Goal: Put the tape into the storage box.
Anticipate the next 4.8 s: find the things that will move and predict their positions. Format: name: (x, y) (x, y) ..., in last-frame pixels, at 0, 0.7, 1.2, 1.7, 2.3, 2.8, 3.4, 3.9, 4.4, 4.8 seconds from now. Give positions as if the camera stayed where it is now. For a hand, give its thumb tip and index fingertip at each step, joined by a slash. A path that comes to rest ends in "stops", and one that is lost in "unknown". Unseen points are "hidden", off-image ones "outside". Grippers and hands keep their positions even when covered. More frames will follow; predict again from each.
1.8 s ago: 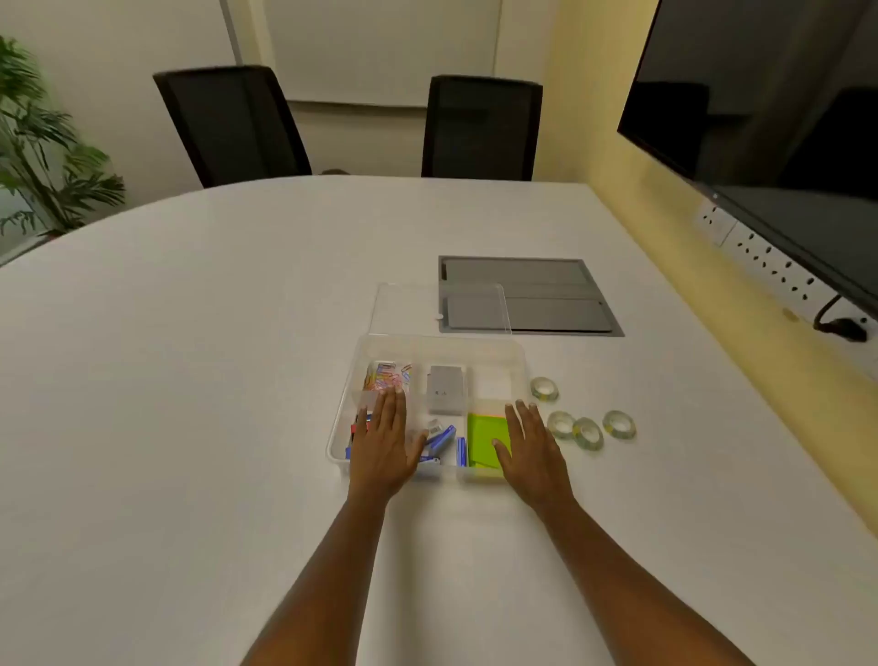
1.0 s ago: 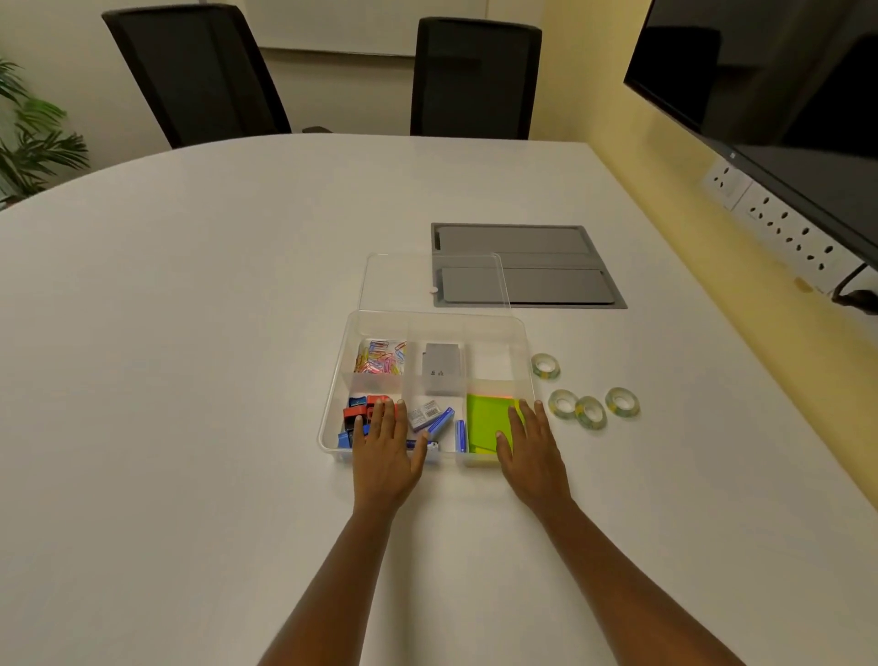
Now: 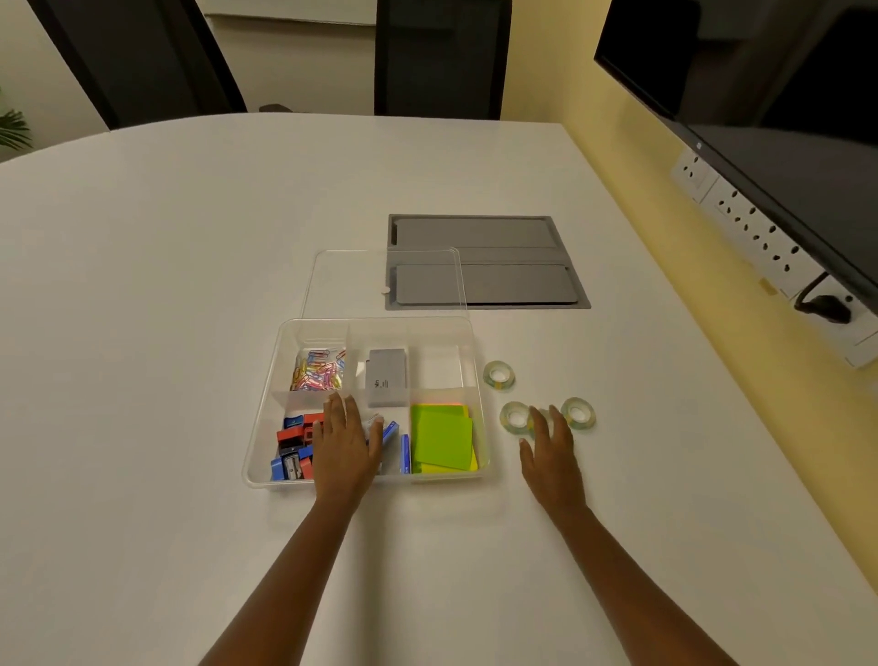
clear tape roll: (540, 420) (522, 393) (442, 377) stops
clear tape roll: (516, 417) (516, 417) (514, 414) (512, 411) (476, 384) (445, 362) (445, 362) (445, 362) (445, 362) hidden
clear tape roll: (579, 412) (579, 412) (579, 412) (579, 412) (579, 412) (576, 408) (471, 359) stops
clear tape roll: (499, 373) (499, 373) (499, 373) (499, 373) (499, 373) (499, 373) (499, 373) (500, 372) (494, 343) (443, 332)
right hand: (525, 442)/(534, 412) (501, 407)/(520, 385) (455, 376)/(454, 359) (503, 420)/(510, 398) (446, 367)/(442, 357) (556, 425)/(563, 407) (454, 370)/(452, 354) (501, 392)/(501, 373) (487, 358)/(493, 354) (435, 348)/(437, 336)

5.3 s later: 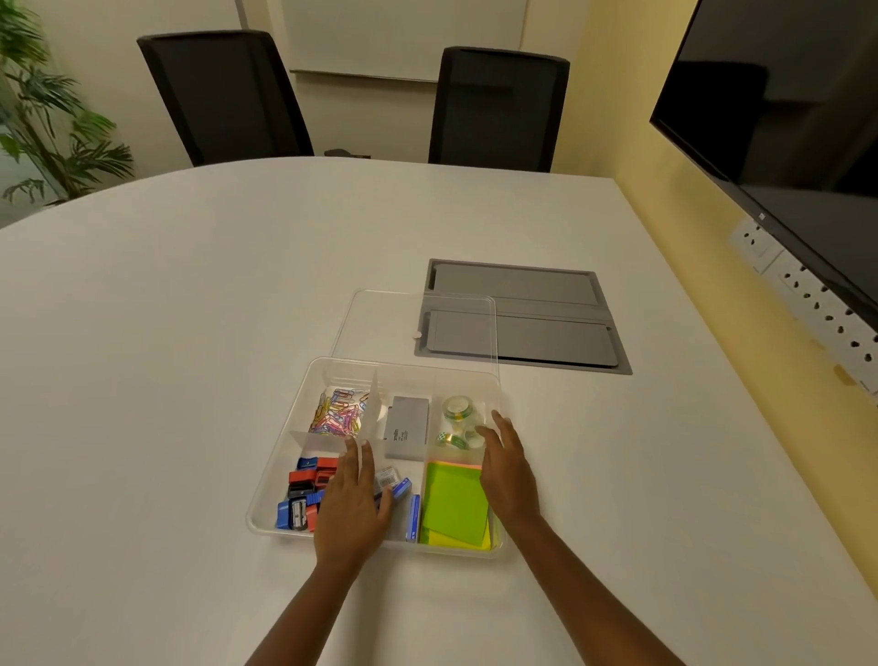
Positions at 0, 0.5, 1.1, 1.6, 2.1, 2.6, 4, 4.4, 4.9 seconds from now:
clear tape roll: (451, 439) (451, 439) (451, 439) (451, 439) (451, 439) (451, 439) (451, 439) (457, 480) (479, 474)
clear tape roll: (472, 434) (472, 434) (477, 457) (479, 468) (476, 450) (477, 458) hidden hidden hidden
clear tape roll: (460, 409) (460, 409) (463, 437) stops
left hand: (392, 480)/(359, 436) (404, 518)/(366, 474) (332, 499)/(311, 452) (335, 500)/(312, 455) (331, 503)/(311, 452) (333, 499)/(311, 454) (332, 500)/(313, 457) (337, 495)/(314, 463) (342, 491)/(315, 462)
right hand: (493, 449)/(478, 427) (520, 498)/(491, 462) (488, 451)/(476, 439) (498, 460)/(480, 446) (487, 425)/(484, 417) (490, 442)/(489, 418) (475, 437)/(473, 438) (456, 472)/(454, 473) (489, 457)/(487, 455)

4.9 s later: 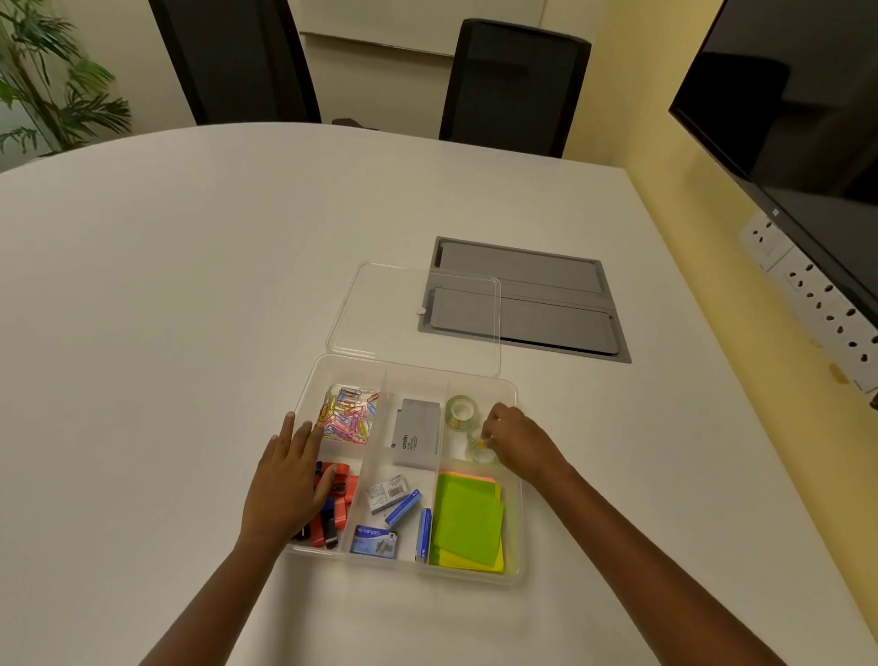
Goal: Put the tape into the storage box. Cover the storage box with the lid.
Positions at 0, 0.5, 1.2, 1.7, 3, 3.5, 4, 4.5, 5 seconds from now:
clear plastic lid: (420, 316) (420, 316) (420, 316) (420, 316) (420, 316) (420, 316) (418, 312) (427, 270) (447, 236)
left hand: (345, 456)/(317, 427) (340, 461)/(318, 426) (331, 464)/(318, 421) (335, 461)/(320, 426) (324, 441)/(311, 401) (308, 337)/(305, 337) (309, 303)/(320, 315) (326, 315)/(328, 310) (309, 280)/(309, 275)
right hand: (489, 432)/(486, 430) (485, 447)/(459, 433) (482, 450)/(466, 449) (482, 452)/(468, 444) (471, 396)/(478, 377) (481, 359)/(496, 351) (493, 352)/(494, 354) (521, 318)/(522, 312) (625, 270)/(565, 303)

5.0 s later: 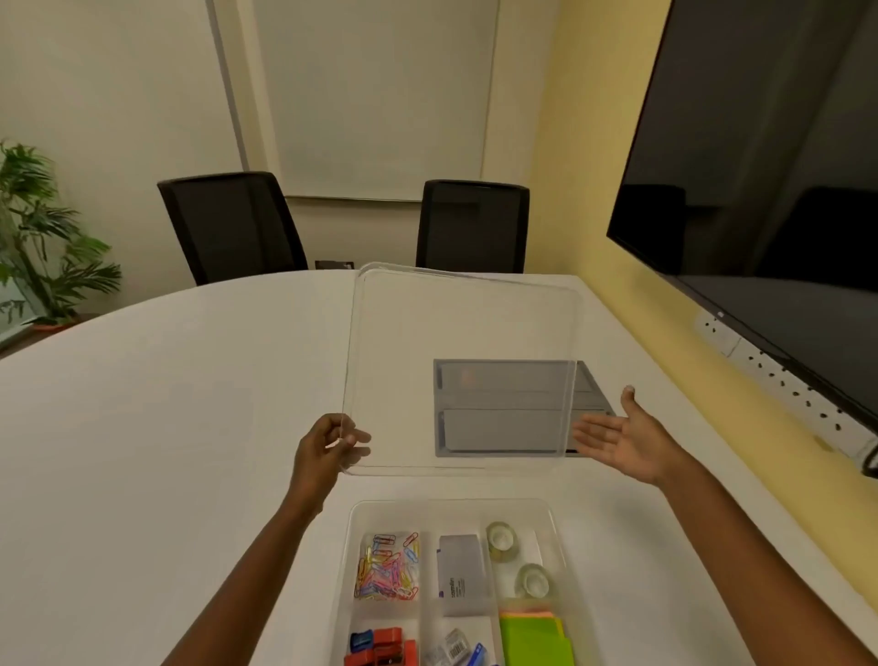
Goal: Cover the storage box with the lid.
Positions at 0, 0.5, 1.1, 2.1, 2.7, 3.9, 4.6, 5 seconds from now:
clear plastic lid: (462, 373) (499, 438) (475, 493) (461, 593) (460, 610) stops
left hand: (351, 435)/(355, 433) (355, 457)/(358, 456) (333, 507)/(347, 509) (338, 628)/(326, 613) (328, 658)/(327, 655) outside (334, 608)/(330, 597) (343, 551)/(341, 544)
right hand: (623, 386)/(577, 419) (642, 446)/(621, 464) (611, 520)/(600, 511) outside/(597, 652) outside outside (561, 562)/(562, 539) (550, 510)/(543, 534)

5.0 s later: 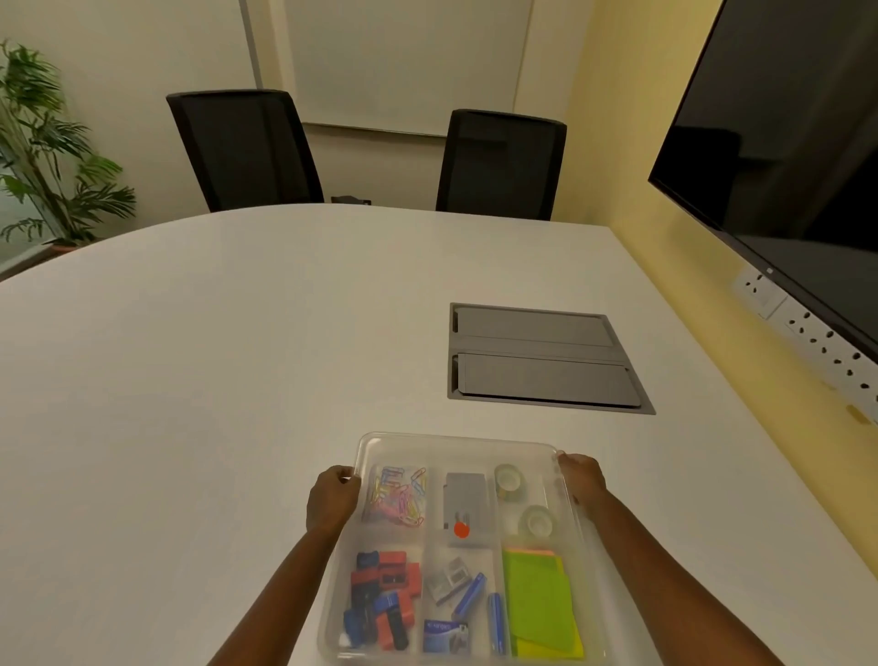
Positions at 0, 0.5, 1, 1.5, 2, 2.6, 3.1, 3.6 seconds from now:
clear plastic lid: (464, 537) (464, 538) (465, 539) (462, 538) (463, 541) (467, 479) (468, 448) (469, 449)
clear compartment storage box with stationery: (464, 547) (464, 547) (464, 547) (464, 547) (463, 550) (466, 488) (467, 457) (469, 459)
left hand: (353, 477)/(350, 471) (367, 439)/(368, 447) (370, 433)/(378, 450) (365, 463)/(357, 460) (348, 545)/(362, 543) (376, 487)/(374, 485) (383, 448)/(388, 451) (443, 490)/(425, 459)
right hand: (559, 457)/(551, 478) (558, 451)/(554, 462) (560, 454)/(546, 462) (562, 494)/(559, 491) (587, 583)/(585, 563) (580, 518)/(575, 510) (572, 487)/(571, 480) (496, 479)/(507, 464)

